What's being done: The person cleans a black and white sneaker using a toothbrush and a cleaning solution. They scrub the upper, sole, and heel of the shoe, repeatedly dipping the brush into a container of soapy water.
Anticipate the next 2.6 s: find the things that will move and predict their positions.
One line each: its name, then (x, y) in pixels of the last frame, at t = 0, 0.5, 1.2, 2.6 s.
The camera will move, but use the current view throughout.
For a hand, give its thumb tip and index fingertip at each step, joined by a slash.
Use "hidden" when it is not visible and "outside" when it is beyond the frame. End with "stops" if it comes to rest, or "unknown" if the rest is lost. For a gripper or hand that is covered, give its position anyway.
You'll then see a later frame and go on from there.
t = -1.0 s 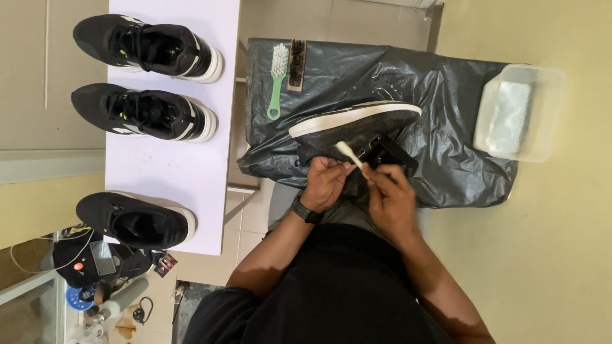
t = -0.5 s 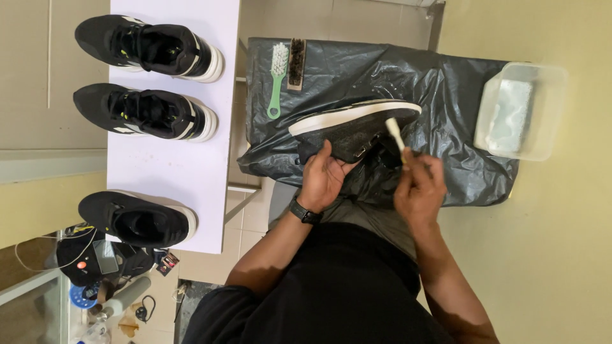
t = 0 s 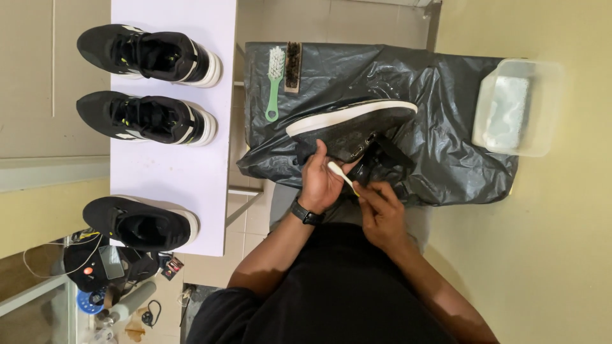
white and yellow toothbrush: (349, 183) (384, 158) (373, 165) (380, 152)
left hand: (320, 145)/(336, 153) (319, 149)/(339, 145) (315, 140)/(341, 137) (364, 150)/(363, 129)
right hand: (362, 195)/(355, 185) (396, 175)/(391, 163) (382, 182)/(377, 170) (391, 163)/(389, 155)

